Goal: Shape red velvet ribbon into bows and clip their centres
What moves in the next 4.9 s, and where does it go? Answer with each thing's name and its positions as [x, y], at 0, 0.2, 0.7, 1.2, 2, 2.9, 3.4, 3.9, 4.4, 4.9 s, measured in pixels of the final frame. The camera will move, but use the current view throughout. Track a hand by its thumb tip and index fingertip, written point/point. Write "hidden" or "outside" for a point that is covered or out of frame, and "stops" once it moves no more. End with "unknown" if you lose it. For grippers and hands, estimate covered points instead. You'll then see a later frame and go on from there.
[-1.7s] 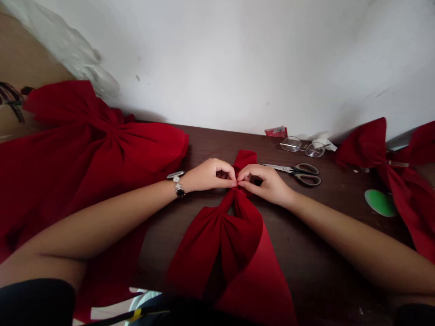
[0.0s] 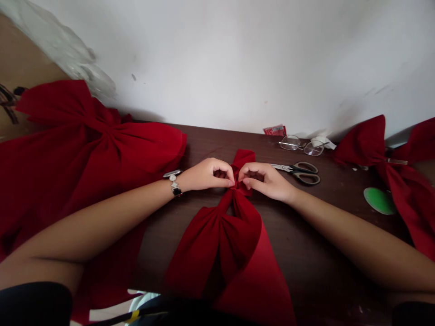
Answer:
left hand: [234, 185]/[232, 185] [235, 185]/[232, 186] [234, 185]/[232, 186] [233, 185]/[231, 187] [229, 185]/[229, 188] [229, 184]/[228, 185] [239, 185]/[240, 177] [240, 180]/[239, 181] [239, 181]/[237, 176] [240, 189]/[237, 187]
right hand: [242, 181]/[242, 183] [241, 180]/[242, 183] [240, 184]/[247, 186] [240, 181]/[242, 186] [246, 186]/[251, 190] [246, 186]/[250, 189] [244, 181]/[248, 187] [243, 182]/[244, 187] [243, 181]/[241, 183] [239, 183]/[237, 186]

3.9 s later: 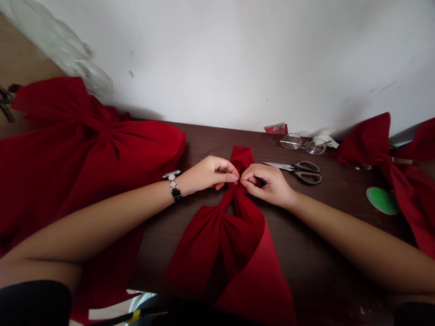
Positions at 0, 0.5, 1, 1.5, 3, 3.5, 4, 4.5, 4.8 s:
left hand: [240, 179]/[239, 181] [239, 181]/[237, 175] [240, 189]/[237, 187] [238, 185]/[235, 186] [237, 182]/[234, 183] [238, 182]/[234, 182] [238, 183]/[234, 184] stops

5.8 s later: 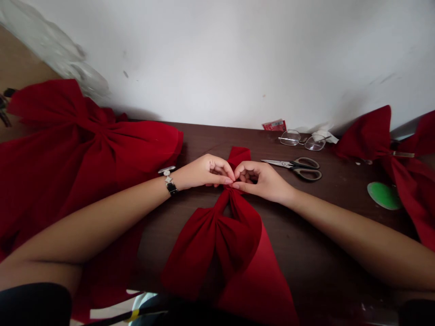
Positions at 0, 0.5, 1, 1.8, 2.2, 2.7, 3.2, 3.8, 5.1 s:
left hand: [234, 183]/[233, 182] [221, 179]/[226, 167] [230, 181]/[230, 173] [234, 184]/[230, 185] [231, 184]/[230, 186] [227, 188]/[225, 190] [226, 185]/[225, 188] [221, 177]/[223, 174] [233, 187]/[233, 189]
right hand: [232, 186]/[235, 183] [234, 183]/[234, 183] [235, 181]/[236, 183] [235, 181]/[237, 183] [234, 182]/[235, 183] [240, 180]/[242, 184] [244, 182]/[245, 185] [244, 183]/[245, 185] [242, 180]/[242, 183]

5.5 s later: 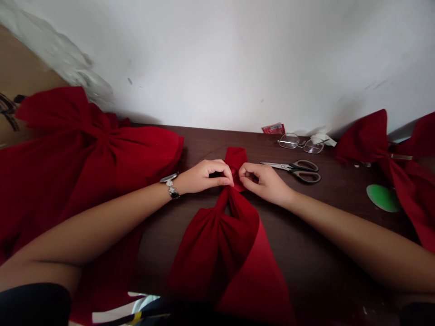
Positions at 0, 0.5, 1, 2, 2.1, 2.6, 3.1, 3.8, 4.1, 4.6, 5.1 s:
black-handled scissors: [296, 169] [296, 169] [296, 169] [296, 169] [296, 169] [292, 171] [299, 171] [275, 199] [274, 205] [278, 206] [279, 202]
right hand: [243, 179]/[244, 184] [244, 181]/[245, 184] [239, 184]/[241, 186] [241, 178]/[239, 178] [240, 178]/[238, 179] [298, 170]/[301, 170] [302, 179]/[302, 167] [277, 220]/[281, 209] [274, 216]/[280, 217] [276, 219]/[285, 216] [279, 216]/[286, 214]

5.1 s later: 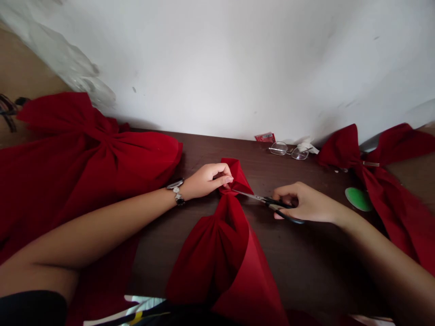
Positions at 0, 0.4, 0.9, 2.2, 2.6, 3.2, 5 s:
red velvet bow with metal clip: [223, 238] [223, 239] [223, 239] [223, 238] [223, 238] [247, 236] [243, 201]
black-handled scissors: [271, 203] [267, 205] [260, 203] [276, 167] [271, 165] [271, 165] hidden
right hand: [271, 215]/[278, 214] [267, 215]/[272, 214] [260, 215]/[266, 215] [283, 172]/[283, 168] [275, 181]/[263, 167] [249, 182]/[252, 175] [280, 167]/[269, 170]

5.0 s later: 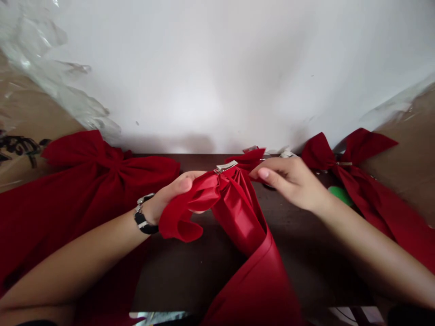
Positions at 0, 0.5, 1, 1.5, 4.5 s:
red velvet bow with metal clip: [232, 204] [247, 194] [256, 188] [246, 188] [376, 160]
left hand: [198, 183]/[221, 189] [215, 242]/[238, 201] [193, 151]/[193, 147] [228, 206]/[238, 194] unknown
right hand: [256, 173]/[252, 177] [275, 183]/[243, 188] [255, 175]/[247, 170] [254, 171]/[243, 162] [282, 165]/[270, 151]

